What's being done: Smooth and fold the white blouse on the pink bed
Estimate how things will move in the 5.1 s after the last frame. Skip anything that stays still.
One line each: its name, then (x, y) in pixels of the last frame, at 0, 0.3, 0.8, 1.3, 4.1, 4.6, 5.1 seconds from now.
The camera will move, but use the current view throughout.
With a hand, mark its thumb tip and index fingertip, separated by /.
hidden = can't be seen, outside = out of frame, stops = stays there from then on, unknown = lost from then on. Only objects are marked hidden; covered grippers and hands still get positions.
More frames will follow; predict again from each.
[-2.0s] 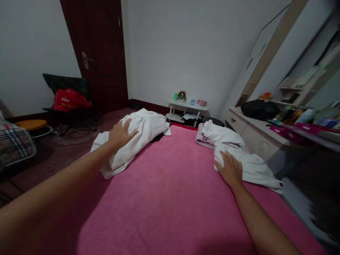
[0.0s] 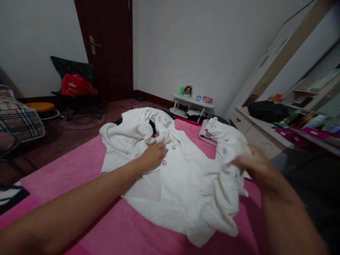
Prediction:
white buttoned blouse: (173, 174) (177, 175) (172, 175) (174, 174) (179, 158) (181, 173) (173, 192)
left hand: (165, 155)/(168, 152) (165, 155)/(168, 152) (166, 154)/(169, 152) (166, 155)/(169, 149) (151, 168)/(144, 168) unknown

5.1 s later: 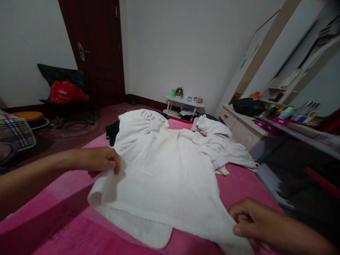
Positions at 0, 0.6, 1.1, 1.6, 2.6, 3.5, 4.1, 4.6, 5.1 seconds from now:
white buttoned blouse: (170, 177) (174, 174) (171, 169) (170, 171) (169, 166) (167, 167) (164, 164) (167, 168) (169, 170)
right hand: (230, 224)/(232, 230) (198, 142)/(200, 135) (217, 133)/(220, 136) (211, 144)/(209, 138) (215, 229)/(208, 213) (209, 191)/(198, 180) (196, 219)/(189, 220) (189, 229)/(182, 232) unknown

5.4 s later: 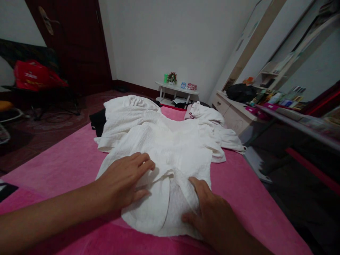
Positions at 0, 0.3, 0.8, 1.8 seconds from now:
left hand: (144, 192)/(151, 177) (117, 185)/(132, 175) unknown
right hand: (191, 213)/(189, 184) (211, 216)/(196, 203) (214, 202)/(205, 194) (175, 129)/(173, 125)

